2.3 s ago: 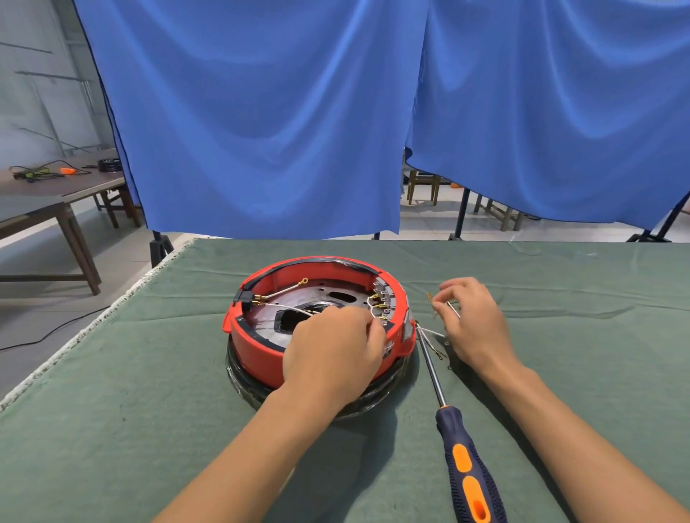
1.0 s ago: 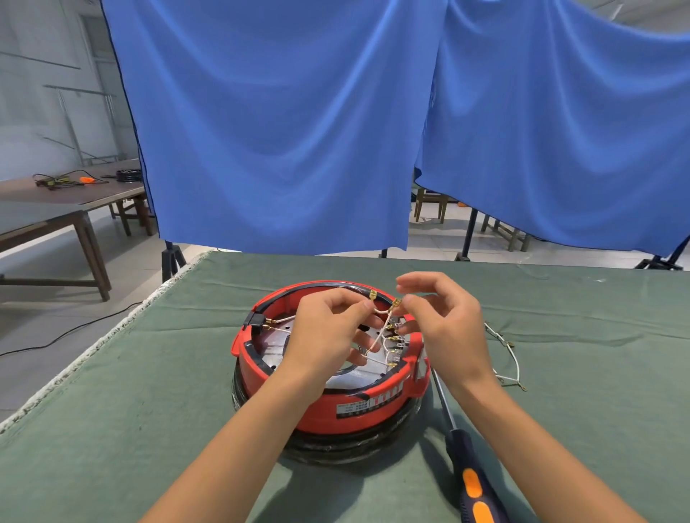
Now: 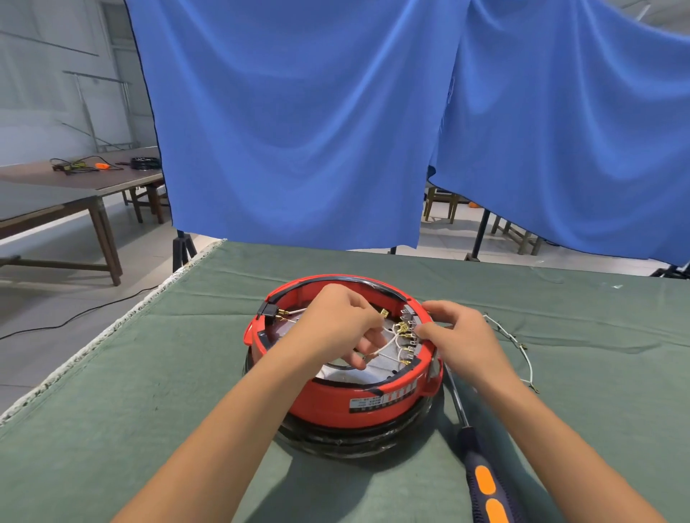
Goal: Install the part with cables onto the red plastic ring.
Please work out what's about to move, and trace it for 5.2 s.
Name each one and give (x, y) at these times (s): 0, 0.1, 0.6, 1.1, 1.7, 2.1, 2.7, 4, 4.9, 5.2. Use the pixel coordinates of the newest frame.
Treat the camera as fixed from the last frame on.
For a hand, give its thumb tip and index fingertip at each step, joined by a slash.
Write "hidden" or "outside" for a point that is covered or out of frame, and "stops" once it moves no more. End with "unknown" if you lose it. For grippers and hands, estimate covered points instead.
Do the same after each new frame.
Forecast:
red plastic ring housing: (343, 354) (340, 360) (302, 396) (300, 394) (303, 394) stops
short white wire with brass terminals: (386, 344) (381, 353) (349, 362) (349, 349) (352, 359) (344, 376) (353, 366) (352, 360) stops
left hand: (378, 322)/(381, 335) (378, 328)/(380, 344) (366, 344)/(365, 356) (367, 328)/(365, 344) (371, 325)/(372, 338) (364, 351)/(364, 362) (370, 354)/(370, 360) (369, 351)/(368, 356) (372, 348)/(366, 353) (374, 348)/(365, 352)
right hand: (418, 329)/(408, 310) (416, 332)/(408, 312) (391, 341)/(381, 322) (373, 315)/(373, 328) (376, 318)/(378, 331) (398, 319)/(378, 313) stops

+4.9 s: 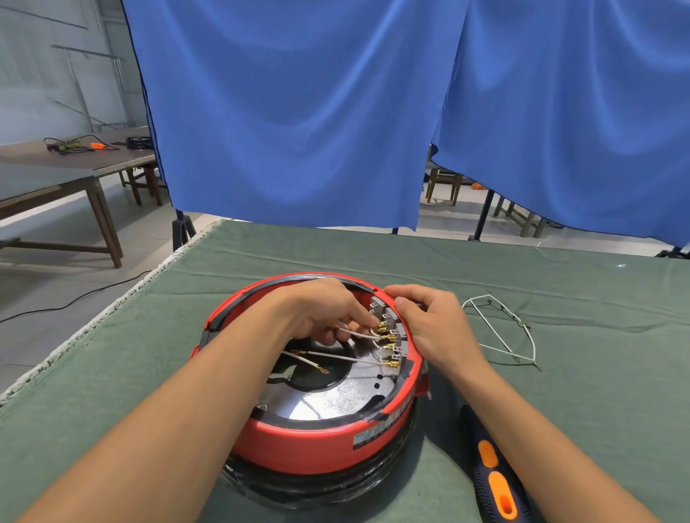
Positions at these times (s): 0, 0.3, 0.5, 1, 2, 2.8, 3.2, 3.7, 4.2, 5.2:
left hand: (374, 327)/(368, 331) (376, 326)/(368, 330) (377, 326)/(372, 328) (382, 323)/(375, 331) (378, 320)/(375, 329) (378, 335)/(385, 334) (370, 330)/(381, 332) (369, 326)/(373, 325) (370, 326)/(372, 323) (371, 335)/(385, 344)
right hand: (400, 295)/(381, 289) (400, 296)/(382, 289) (400, 297)/(380, 289) (400, 296)/(387, 291) (389, 301)/(413, 313) (389, 317)/(404, 317) (390, 314)/(403, 316) (391, 312)/(406, 319) stops

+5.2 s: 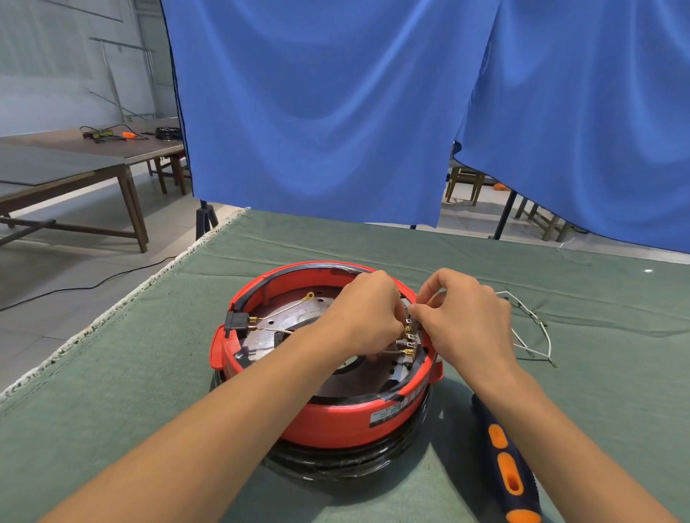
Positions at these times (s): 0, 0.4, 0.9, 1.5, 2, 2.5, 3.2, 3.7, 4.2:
red plastic ring housing: (326, 354) (326, 355) (325, 355) (325, 354) (336, 343) stops
straight white wire with brass terminals: hidden hidden hidden hidden hidden (498, 309) (473, 277) (444, 285) (434, 268)
left hand: (388, 321)/(401, 330) (399, 316)/(385, 313) (390, 305)/(373, 327) (391, 308)/(393, 318) (389, 300)/(395, 314) (392, 292)/(396, 301) (387, 274)/(397, 280) (407, 260)/(415, 265) (381, 236)/(387, 248)
right hand: (412, 298)/(422, 302) (404, 304)/(427, 300) (407, 299)/(419, 324) (407, 299)/(419, 323) (468, 288)/(467, 311) (508, 319)/(506, 323) (483, 288)/(481, 294) (448, 295)/(447, 302) (468, 263)/(445, 290)

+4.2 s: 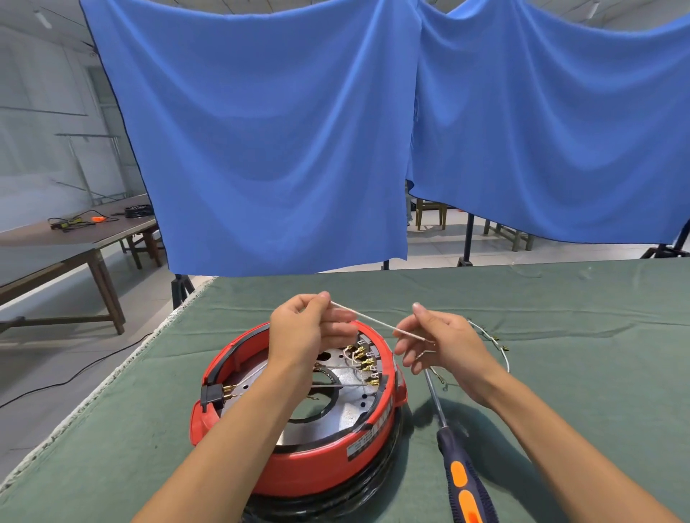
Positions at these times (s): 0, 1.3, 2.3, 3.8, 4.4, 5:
straight white wire with brass terminals: (372, 319) (302, 372) (312, 382) (318, 383) hidden hidden
short white wire with brass terminals: (437, 375) (437, 375) (437, 375) (437, 375) (437, 375) (426, 360)
left hand: (327, 294)/(333, 305) (339, 329)/(342, 343) (342, 338)/(347, 350) (343, 341)/(350, 356) (370, 328)/(374, 332) (375, 344)/(380, 340)
right hand: (408, 305)/(393, 335) (386, 326)/(373, 320) (368, 330)/(354, 316) (366, 330)/(351, 319) (434, 356)/(434, 366) (441, 360)/(442, 358)

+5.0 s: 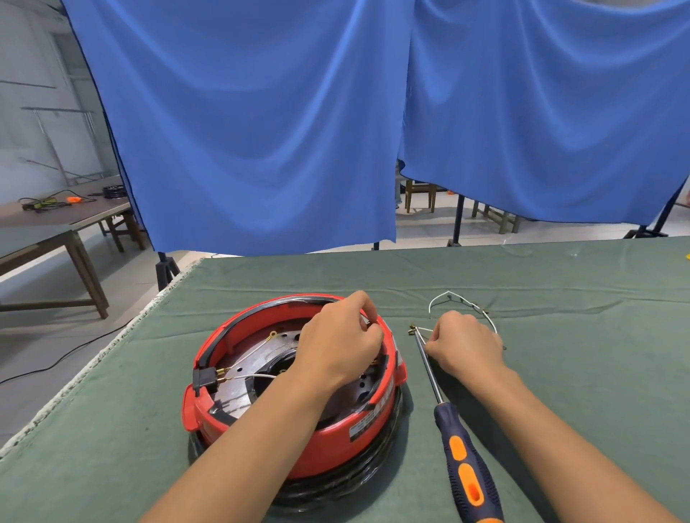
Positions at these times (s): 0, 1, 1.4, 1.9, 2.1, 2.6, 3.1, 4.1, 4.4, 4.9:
short white wire with brass terminals: (422, 338) (396, 311) (391, 313) (349, 330) (334, 333) (337, 349) (332, 358) (325, 371) stops
left hand: (372, 322)/(376, 318) (374, 302)/(385, 302) (377, 297)/(379, 300) (365, 304)/(370, 311) (353, 308)/(354, 321) (356, 318)/(349, 335) (358, 339)/(353, 354) (363, 343)/(359, 357) stops
right hand: (436, 337)/(436, 335) (403, 329)/(409, 330) (397, 329)/(405, 334) (384, 314)/(386, 330) (377, 311)/(382, 330) (370, 320)/(373, 312) (365, 322)/(366, 317) (364, 319)/(361, 314) stops

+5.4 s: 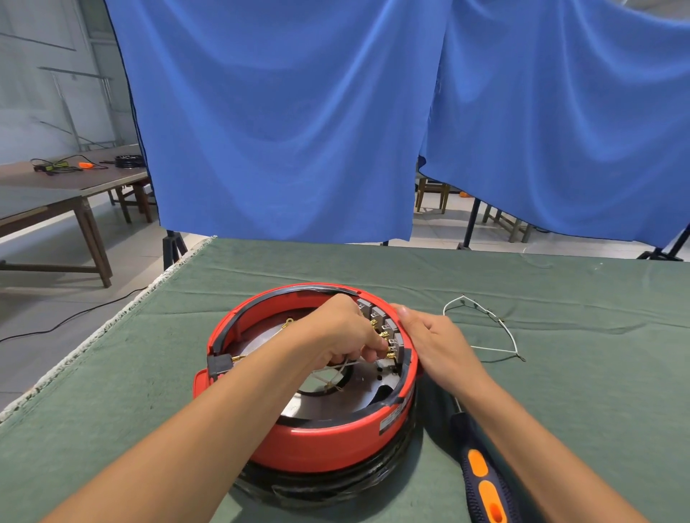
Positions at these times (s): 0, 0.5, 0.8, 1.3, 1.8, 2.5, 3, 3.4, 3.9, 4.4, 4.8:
long bent white cable assembly: (497, 319) (497, 319) (497, 319) (497, 319) (497, 319) (472, 296) (450, 263) (452, 256) (352, 306) (328, 297) (335, 297)
left hand: (385, 341)/(380, 352) (388, 344)/(385, 357) (383, 344)/(380, 357) (385, 347)/(384, 358) (365, 317)/(361, 330) (395, 295)/(396, 311) (400, 297)/(412, 310) (399, 285)/(410, 297) (332, 311)/(350, 317) (322, 299)/(331, 316) (313, 300)/(337, 326)
right hand: (398, 302)/(385, 334) (396, 302)/(383, 330) (409, 302)/(423, 327) (388, 326)/(416, 351) (430, 317)/(440, 340) (445, 320)/(448, 324) (422, 308)/(428, 308) (419, 296)/(419, 291) (360, 303)/(358, 308) (328, 307)/(323, 314) (335, 304)/(331, 322)

